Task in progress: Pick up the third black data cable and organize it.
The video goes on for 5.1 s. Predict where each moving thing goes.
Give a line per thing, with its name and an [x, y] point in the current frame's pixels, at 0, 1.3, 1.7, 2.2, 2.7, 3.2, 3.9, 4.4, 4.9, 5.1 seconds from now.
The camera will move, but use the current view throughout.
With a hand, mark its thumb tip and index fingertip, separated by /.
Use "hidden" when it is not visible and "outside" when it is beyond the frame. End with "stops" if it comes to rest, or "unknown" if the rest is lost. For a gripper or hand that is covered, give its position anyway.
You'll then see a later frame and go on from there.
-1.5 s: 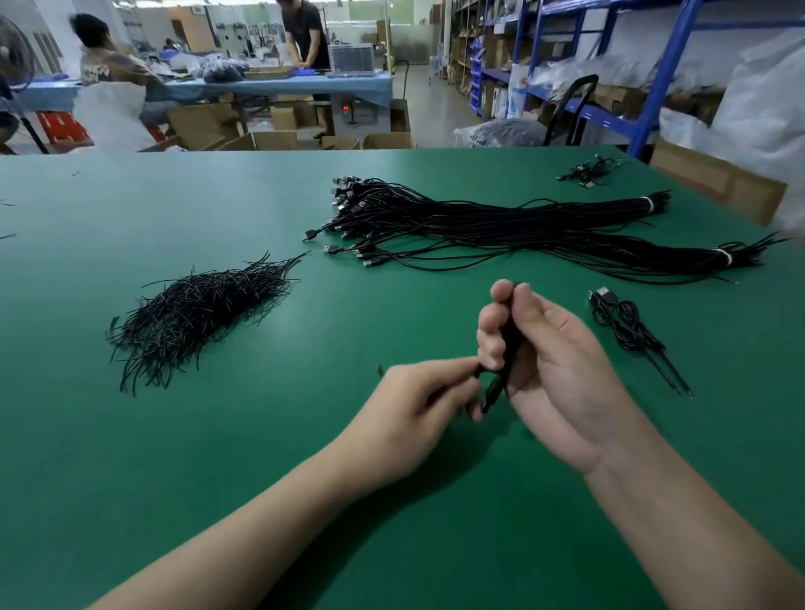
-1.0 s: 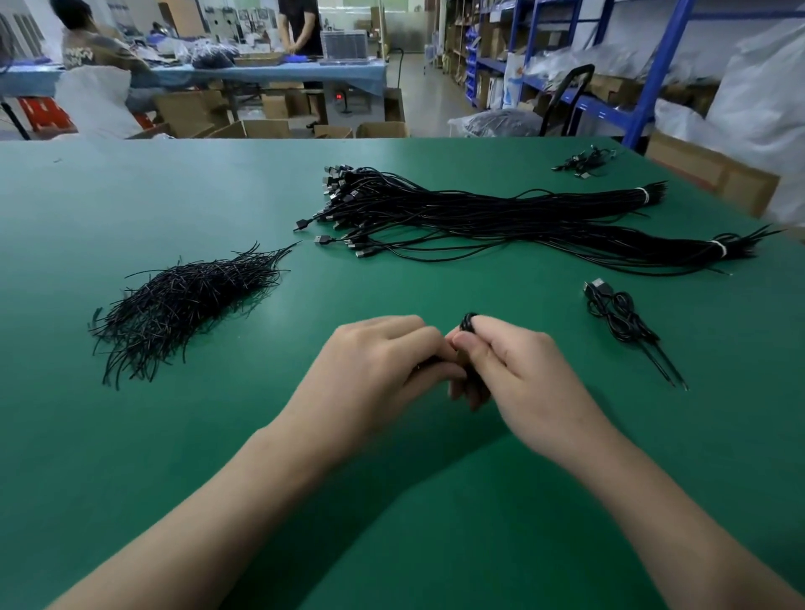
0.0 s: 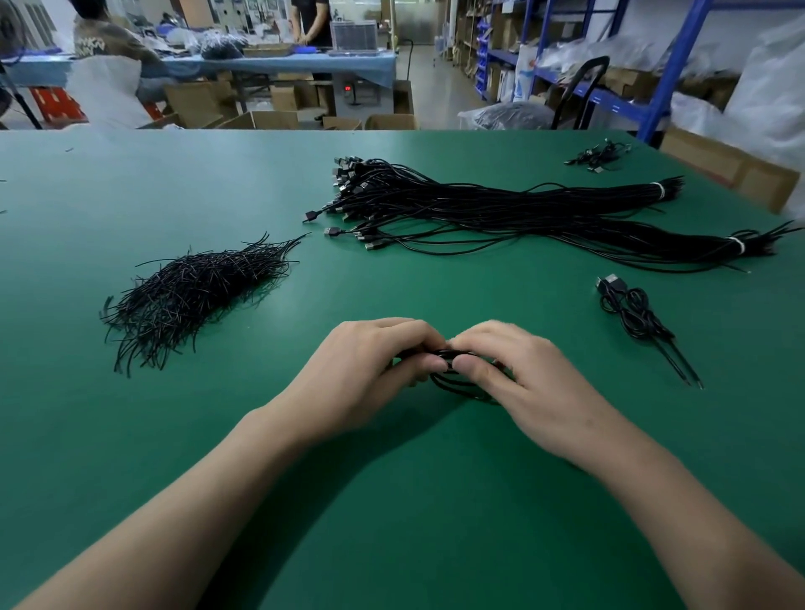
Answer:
black USB data cable: [458, 372] [430, 400] [435, 312] [466, 351] [452, 369] [452, 379] [439, 371] [451, 367] [440, 371] [447, 371]
left hand: [444, 354]/[438, 354] [451, 370]/[420, 410] [424, 300]/[422, 348] [462, 323]/[464, 387] [448, 324]/[475, 332] [449, 324]/[473, 338] [419, 293]/[450, 314] [404, 284]/[447, 298] [445, 306]/[477, 343] [445, 306]/[470, 343]
right hand: [449, 357]/[437, 364] [432, 384]/[460, 391] [470, 330]/[449, 324] [470, 319]/[452, 343] [438, 346]/[433, 387] [438, 358]/[441, 391] [424, 367]/[427, 400] [437, 357]/[440, 390] [433, 341]/[417, 363] [442, 336]/[424, 375]

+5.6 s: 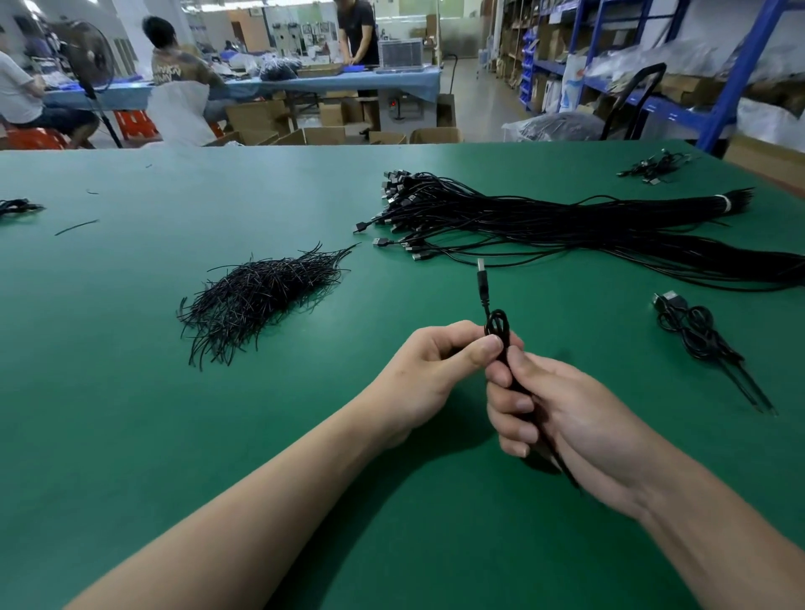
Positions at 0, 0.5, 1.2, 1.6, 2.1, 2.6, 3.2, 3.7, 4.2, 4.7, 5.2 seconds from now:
black USB data cable: [513, 372] [524, 369] [518, 372] [520, 370] [529, 370] [510, 369] [498, 366] [498, 370] [500, 379] [489, 368] [476, 362]
black twist tie: hidden hidden hidden hidden [518, 351] [506, 352] [504, 351] [507, 359] [514, 369] [499, 355] [488, 348]
left hand: [494, 340]/[513, 355] [477, 318]/[491, 314] [301, 269]/[311, 268] [322, 243]/[323, 244] [498, 343]/[507, 344] [497, 356]/[479, 332] [496, 358]/[486, 362] [496, 363]/[474, 316] [501, 371]/[514, 329] [487, 358]/[499, 335] [479, 355]/[490, 333]
right hand: [501, 341]/[499, 382] [514, 340]/[509, 378] [510, 347]/[507, 383] [513, 344]/[509, 381] [521, 336]/[505, 368] [505, 345]/[491, 380] [502, 349]/[496, 388] [497, 360]/[493, 395] [494, 366]/[497, 411] [497, 372]/[479, 384] [509, 356]/[504, 347]

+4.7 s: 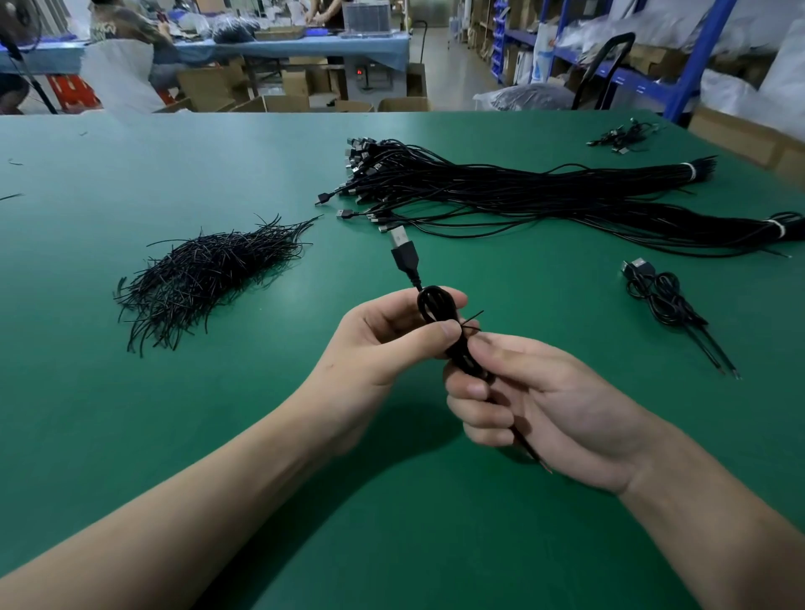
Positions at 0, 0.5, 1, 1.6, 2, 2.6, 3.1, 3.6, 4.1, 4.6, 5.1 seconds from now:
black USB data cable: [455, 340] [442, 334] [456, 350] [460, 355] [460, 350] [457, 361] [466, 353] [478, 348] [490, 336] [487, 342] [491, 327]
black twist tie: [467, 325] [455, 319] [464, 341] [465, 346] [466, 339] [458, 357] [468, 346] [481, 343] hidden hidden hidden
left hand: [454, 329]/[466, 303] [445, 326]/[457, 302] [461, 340]/[478, 305] [455, 349]/[474, 321] [456, 345]/[470, 310] [454, 351]/[472, 331] [464, 351]/[474, 314] [486, 355]/[484, 309] [467, 325]/[486, 304] [490, 340]/[477, 380] [473, 337]/[464, 331]
right hand: [465, 343]/[445, 357] [478, 326]/[472, 317] [465, 341]/[466, 338] [470, 343]/[467, 338] [462, 341]/[472, 346] [458, 353]/[473, 363] [476, 335]/[497, 361] [484, 311]/[509, 365] [482, 329]/[494, 360] [491, 299]/[523, 357] [487, 306]/[500, 363]

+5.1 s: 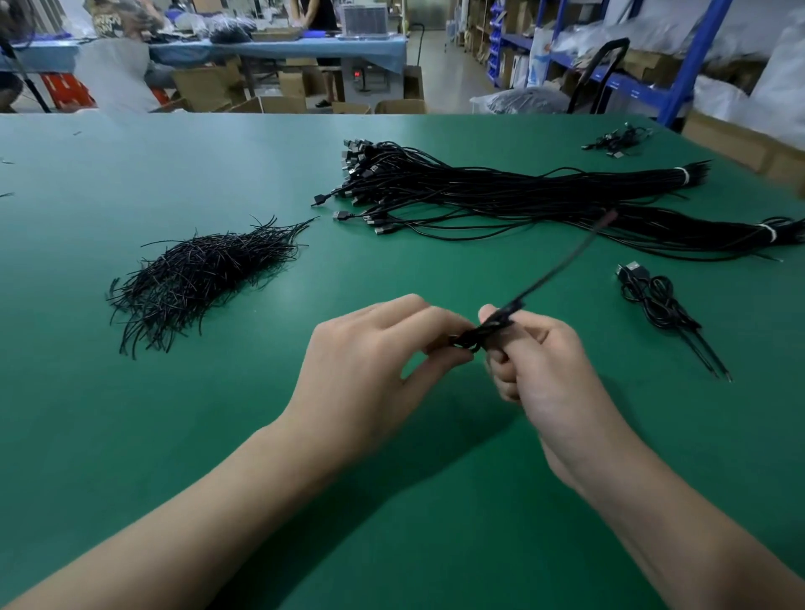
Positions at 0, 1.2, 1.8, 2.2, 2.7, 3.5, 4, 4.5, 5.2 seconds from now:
black USB data cable: [485, 330] [469, 340] [472, 327] [467, 339] [474, 339] [469, 335] [486, 362] [476, 370] [643, 296]
black twist tie: hidden hidden [478, 327] [478, 330] [478, 334] [473, 332] [478, 343] [484, 355] hidden
left hand: [468, 339]/[459, 333] [464, 310]/[478, 382] [473, 342]/[449, 348] [468, 320]/[470, 375] [468, 330]/[455, 351] [475, 350]/[448, 369] [434, 326]/[449, 328] [439, 335]/[461, 330] [472, 375]/[471, 350]
right hand: [482, 309]/[495, 366] [488, 305]/[507, 363] [479, 309]/[492, 364] [480, 312]/[502, 362] [480, 306]/[485, 363] [479, 313]/[518, 362] [466, 346]/[508, 363] [466, 373]/[478, 398] [617, 297]/[683, 299]

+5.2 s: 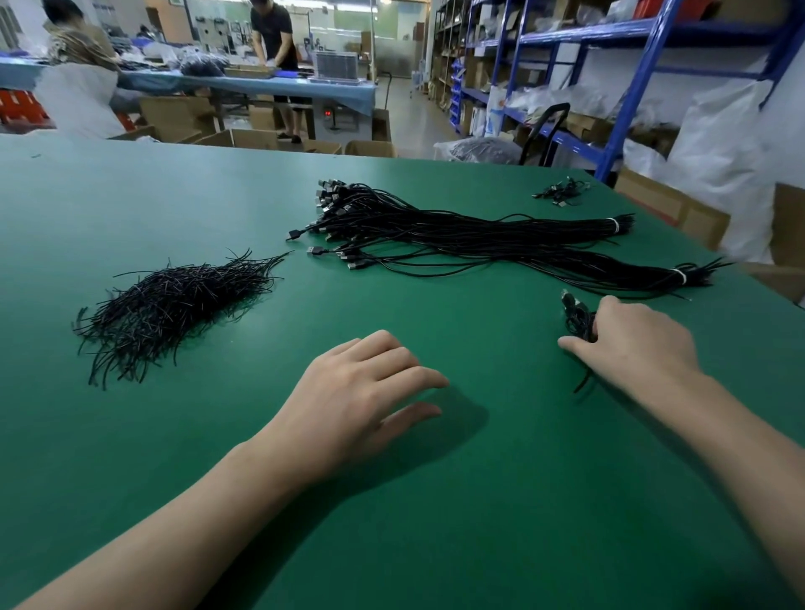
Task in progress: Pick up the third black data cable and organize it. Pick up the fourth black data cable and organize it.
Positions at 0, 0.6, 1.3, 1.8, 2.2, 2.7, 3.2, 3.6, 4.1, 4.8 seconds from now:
black USB data cable: [584, 330] [570, 325] [600, 339] stops
black USB data cable: hidden hidden hidden hidden [478, 245] [424, 229] [440, 292] [432, 302] [415, 290] [435, 325]
left hand: [438, 401]/[437, 379] [431, 398]/[433, 383] [372, 279]/[372, 269] [367, 257]/[362, 253] [357, 219]/[356, 227] [352, 257]/[355, 265] [411, 334]/[406, 362] [443, 287]/[456, 287] [414, 267]/[420, 259] [430, 313]/[444, 321]
right hand: [561, 330]/[613, 333] [580, 355]/[569, 362] [431, 319]/[445, 287] [403, 288]/[424, 262] [402, 285]/[424, 263] [427, 267]/[423, 261] [435, 279]/[419, 275] [396, 297]/[385, 326] [433, 310]/[440, 349] [442, 317]/[440, 347]

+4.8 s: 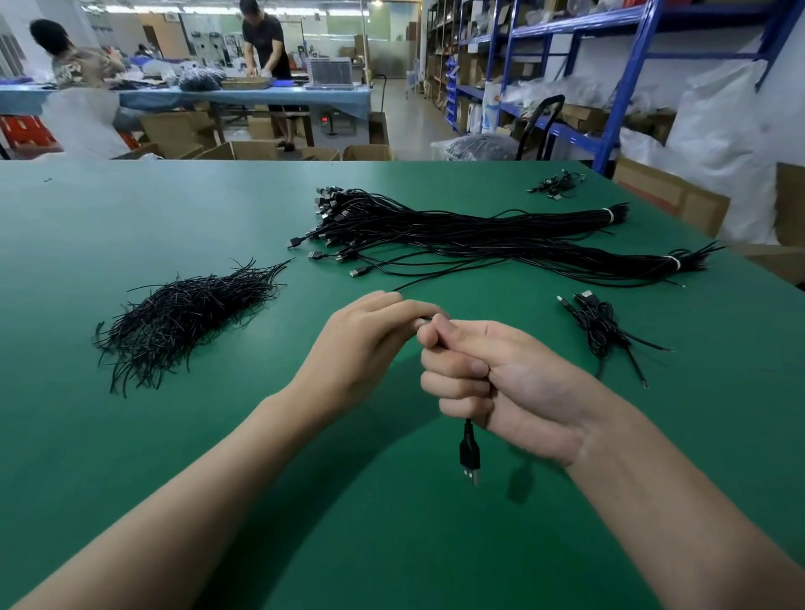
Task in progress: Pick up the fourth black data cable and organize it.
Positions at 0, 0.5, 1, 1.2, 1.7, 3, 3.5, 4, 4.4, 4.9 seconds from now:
black USB data cable: [425, 322] [411, 312] [454, 334] [462, 331] [434, 351] [441, 348] [465, 351] [484, 338] [447, 354] [455, 387]
left hand: [420, 311]/[436, 317] [391, 308]/[422, 290] [441, 352]/[432, 367] [446, 356]/[442, 359] [433, 341]/[410, 342] [436, 343]/[415, 344] [440, 338]/[461, 344] [449, 360]/[442, 361] [423, 340]/[419, 334] [430, 361]/[439, 355]
right hand: [430, 314]/[428, 342] [418, 320]/[403, 349] [463, 258]/[440, 280] [456, 275]/[426, 296] [427, 326]/[419, 380] [436, 332]/[431, 384] [464, 302]/[451, 330] [474, 308]/[457, 335] [437, 347]/[432, 399] [434, 372]/[457, 413]

